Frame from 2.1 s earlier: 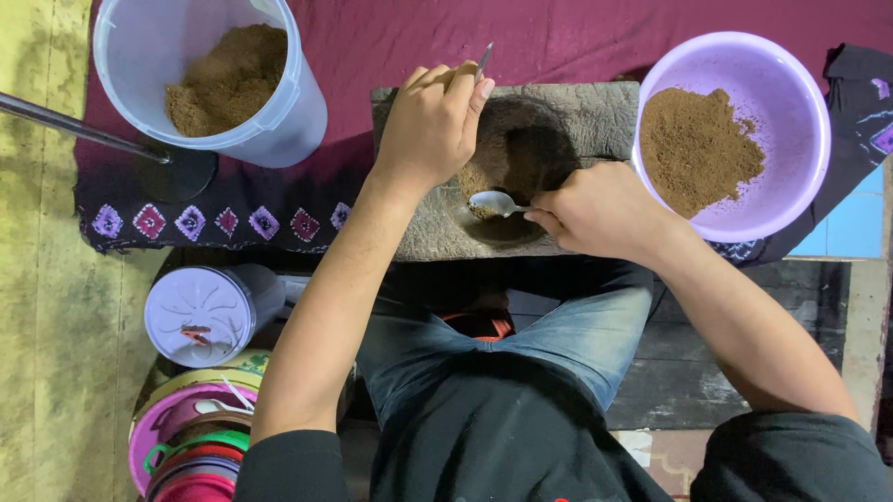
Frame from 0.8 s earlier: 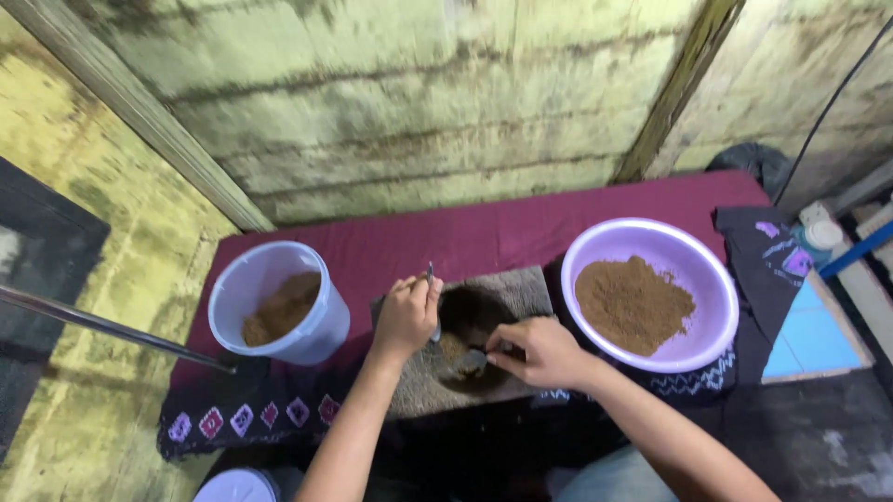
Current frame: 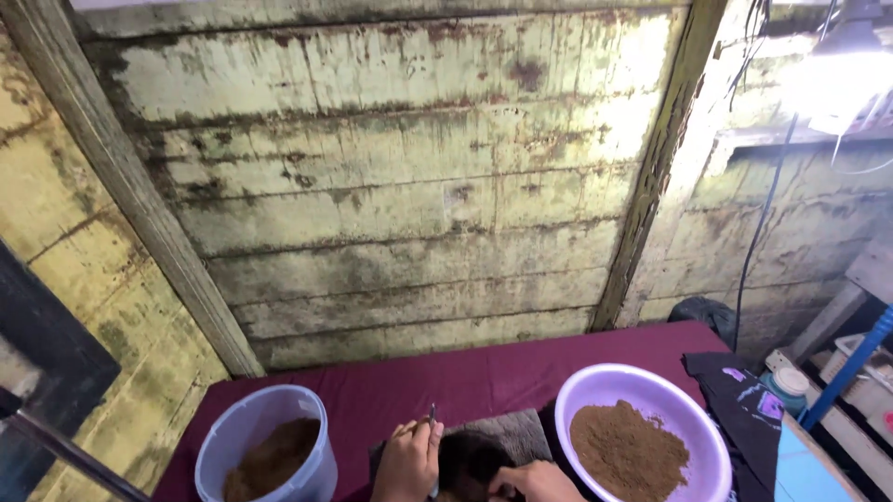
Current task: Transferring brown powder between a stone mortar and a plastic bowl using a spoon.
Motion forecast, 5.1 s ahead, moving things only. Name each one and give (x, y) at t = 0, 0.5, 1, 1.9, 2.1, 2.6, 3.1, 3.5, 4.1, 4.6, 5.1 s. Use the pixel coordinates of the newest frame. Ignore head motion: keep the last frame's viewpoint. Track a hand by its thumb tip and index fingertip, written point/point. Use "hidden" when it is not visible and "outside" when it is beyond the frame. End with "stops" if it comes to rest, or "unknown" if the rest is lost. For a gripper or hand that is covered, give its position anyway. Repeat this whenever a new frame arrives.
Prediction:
metal spoon: outside outside outside (661, 430) (646, 420) (479, 469) (477, 501) (498, 496) (492, 500) outside outside
right hand: (491, 501)/(492, 491) (489, 492)/(489, 479) outside (680, 463)/(671, 444) (667, 466)/(665, 444) (490, 496)/(484, 479) outside outside (508, 501)/outside outside outside

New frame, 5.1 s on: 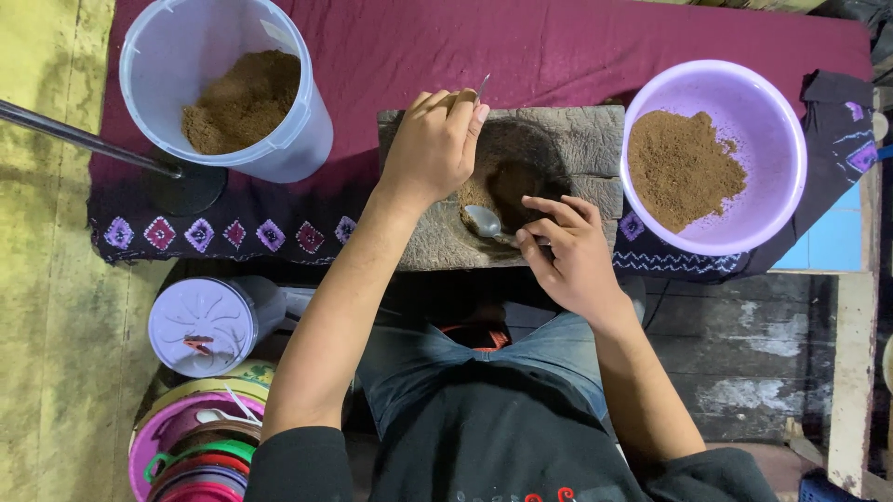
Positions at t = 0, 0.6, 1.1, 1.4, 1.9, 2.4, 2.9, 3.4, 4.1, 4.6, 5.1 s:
metal spoon: (502, 234) (667, 194) (828, 180) (662, 161) (517, 168) (517, 221) (523, 211) (550, 193) (528, 170) (537, 185) (532, 190)
metal spoon with long flat handle: (480, 92) (482, 91) (476, 108) (478, 111) (477, 92) stops
left hand: (484, 110)/(477, 106) (487, 107)/(479, 117) (488, 104)/(480, 114) (490, 108)/(484, 116) (482, 109)/(475, 125) (484, 108)/(473, 124) (484, 109)/(474, 121) (484, 110)/(474, 118) (481, 106)/(475, 114) stops
right hand: (520, 236)/(519, 239) (731, 197)/(709, 204) (819, 230)/(832, 213) (712, 231)/(706, 203) (522, 207)/(506, 183) (546, 241)/(523, 231) (570, 239)/(530, 215) (577, 223)/(557, 203) (541, 200)/(525, 190) (565, 226)/(534, 207) (551, 223)/(530, 212)

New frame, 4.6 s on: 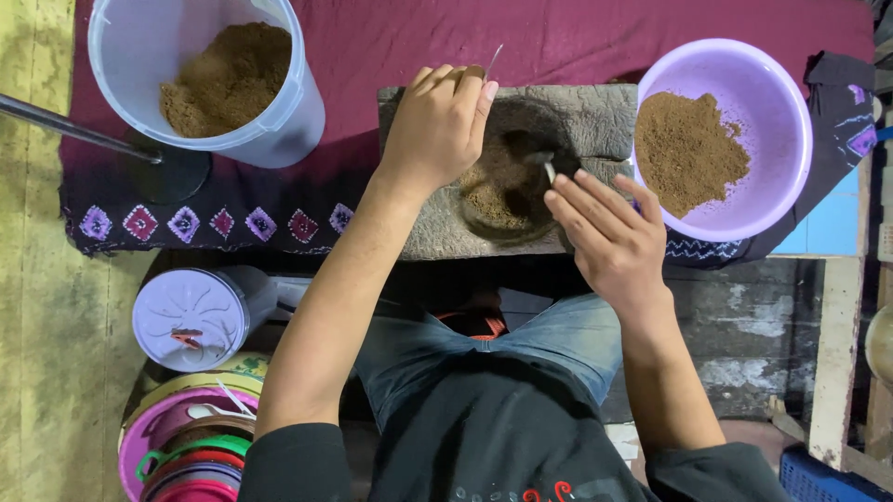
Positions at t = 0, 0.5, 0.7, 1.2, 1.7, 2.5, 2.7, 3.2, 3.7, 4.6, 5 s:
metal spoon: (550, 172) (544, 177) (541, 163) (545, 162) (550, 179) (545, 187) (541, 194) (521, 215) (509, 220) (803, 164) (703, 179)
metal spoon with long flat handle: (491, 68) (490, 69) (489, 67) (490, 68) (490, 67) (489, 68) (490, 68) (491, 68) (490, 68) (482, 94) (479, 93)
right hand: (580, 214)/(545, 195) (564, 212)/(540, 199) (571, 197)/(540, 181) (574, 195)/(547, 181) (564, 215)/(553, 198) (571, 190)/(563, 193) (567, 196)/(560, 204) (534, 219)/(531, 223) (521, 226)/(520, 229) (792, 204)/(802, 181) (713, 182)/(712, 183)

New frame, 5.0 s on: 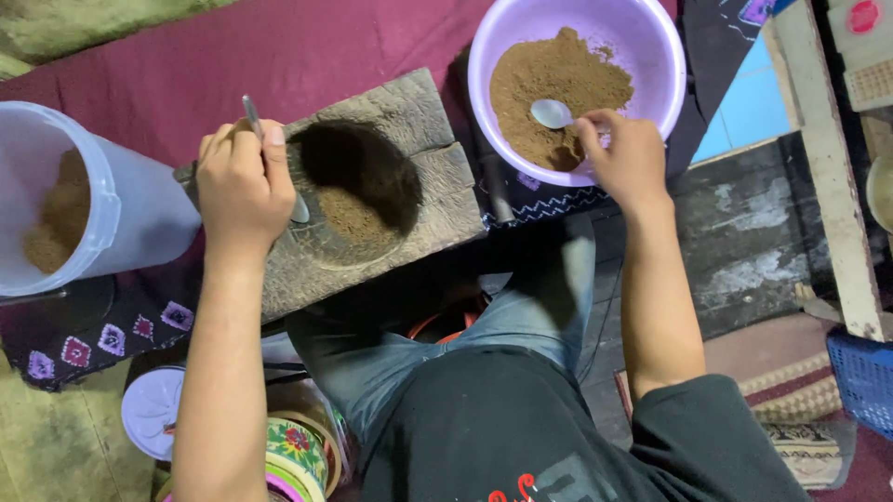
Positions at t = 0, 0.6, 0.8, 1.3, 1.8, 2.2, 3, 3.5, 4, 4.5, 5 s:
metal spoon: (571, 124) (583, 114) (580, 110) (569, 128) (413, 209) (344, 198) (324, 177) (321, 191) (330, 209) (343, 209) (320, 208)
metal spoon with long flat handle: (265, 145) (268, 151) (266, 153) (266, 155) (263, 120) (268, 104) (274, 119) (278, 131) (280, 141) (279, 140) (270, 138)
left hand: (278, 128)/(270, 147) (277, 139)/(281, 149) (278, 140)/(281, 155) (279, 145)/(279, 155) (277, 142)/(280, 143) (279, 127)/(279, 135) (257, 77)/(255, 55) (268, 105)/(272, 104) (269, 113)/(275, 111) (267, 112)/(276, 119) (260, 111)/(266, 111)
right hand: (579, 124)/(582, 124) (587, 134)/(583, 126) (583, 127)/(578, 124) (574, 143)/(572, 140) (459, 244)/(451, 241) (354, 221)/(363, 205) (344, 185)/(330, 172) (344, 204)/(329, 196) (371, 209)/(338, 213) (382, 206)/(350, 209) (355, 222)/(330, 213)

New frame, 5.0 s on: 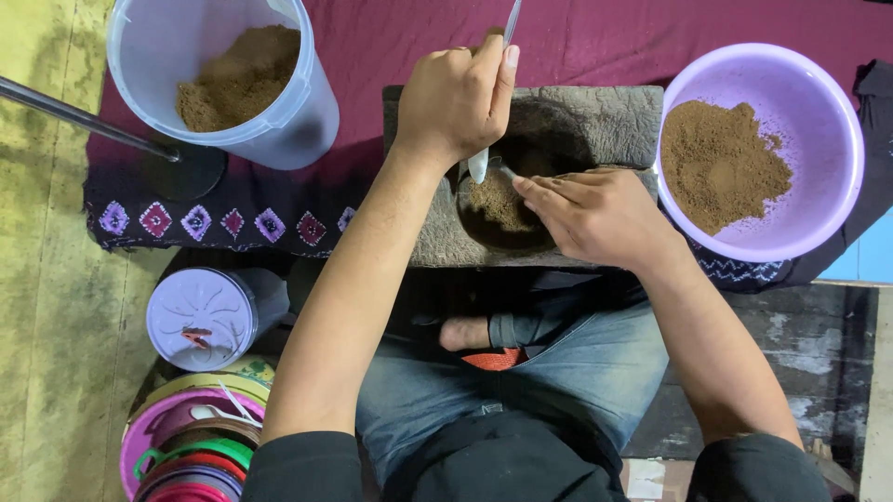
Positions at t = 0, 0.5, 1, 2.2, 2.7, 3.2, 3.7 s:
metal spoon: (508, 173) (531, 159) (510, 187) (510, 192) (530, 155) (523, 173) (521, 205)
left hand: (512, 55)/(503, 60) (512, 51)/(501, 66) (511, 51)/(495, 78) (510, 50)/(496, 75) (510, 52)/(494, 81) stops
right hand: (535, 200)/(516, 181) (551, 177)/(539, 167) (531, 210)/(516, 192) (543, 207)/(519, 198) (542, 172)/(545, 166) (534, 198)/(535, 180) (536, 223)/(535, 215)

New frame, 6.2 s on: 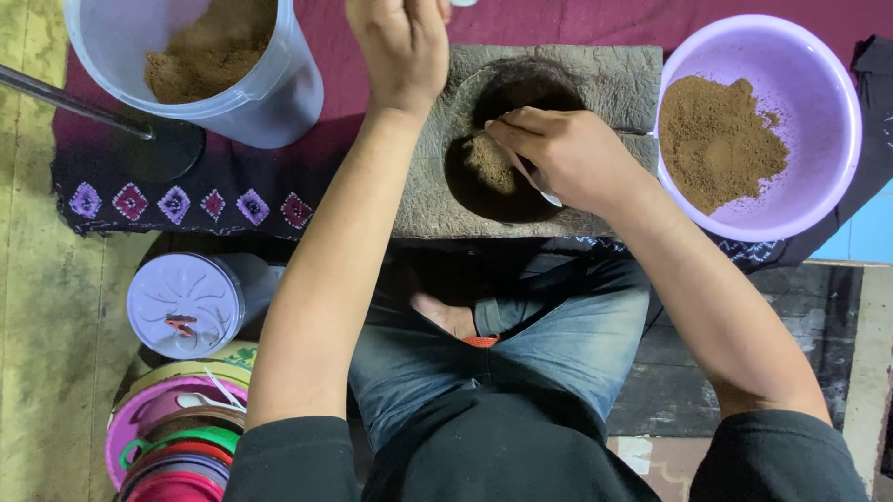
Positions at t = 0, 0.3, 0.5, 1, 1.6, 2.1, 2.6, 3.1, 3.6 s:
metal spoon: (523, 172) (522, 175) (521, 178) (520, 184) (529, 178) (537, 194) (535, 191) (532, 178) (540, 182)
right hand: (509, 149)/(486, 126) (515, 156)/(483, 136) (512, 157)/(482, 137) (503, 168)/(483, 147) (510, 149)/(493, 115) (522, 172)/(485, 167) (537, 176)/(489, 152) (517, 152)/(487, 122) (519, 151)/(489, 118)

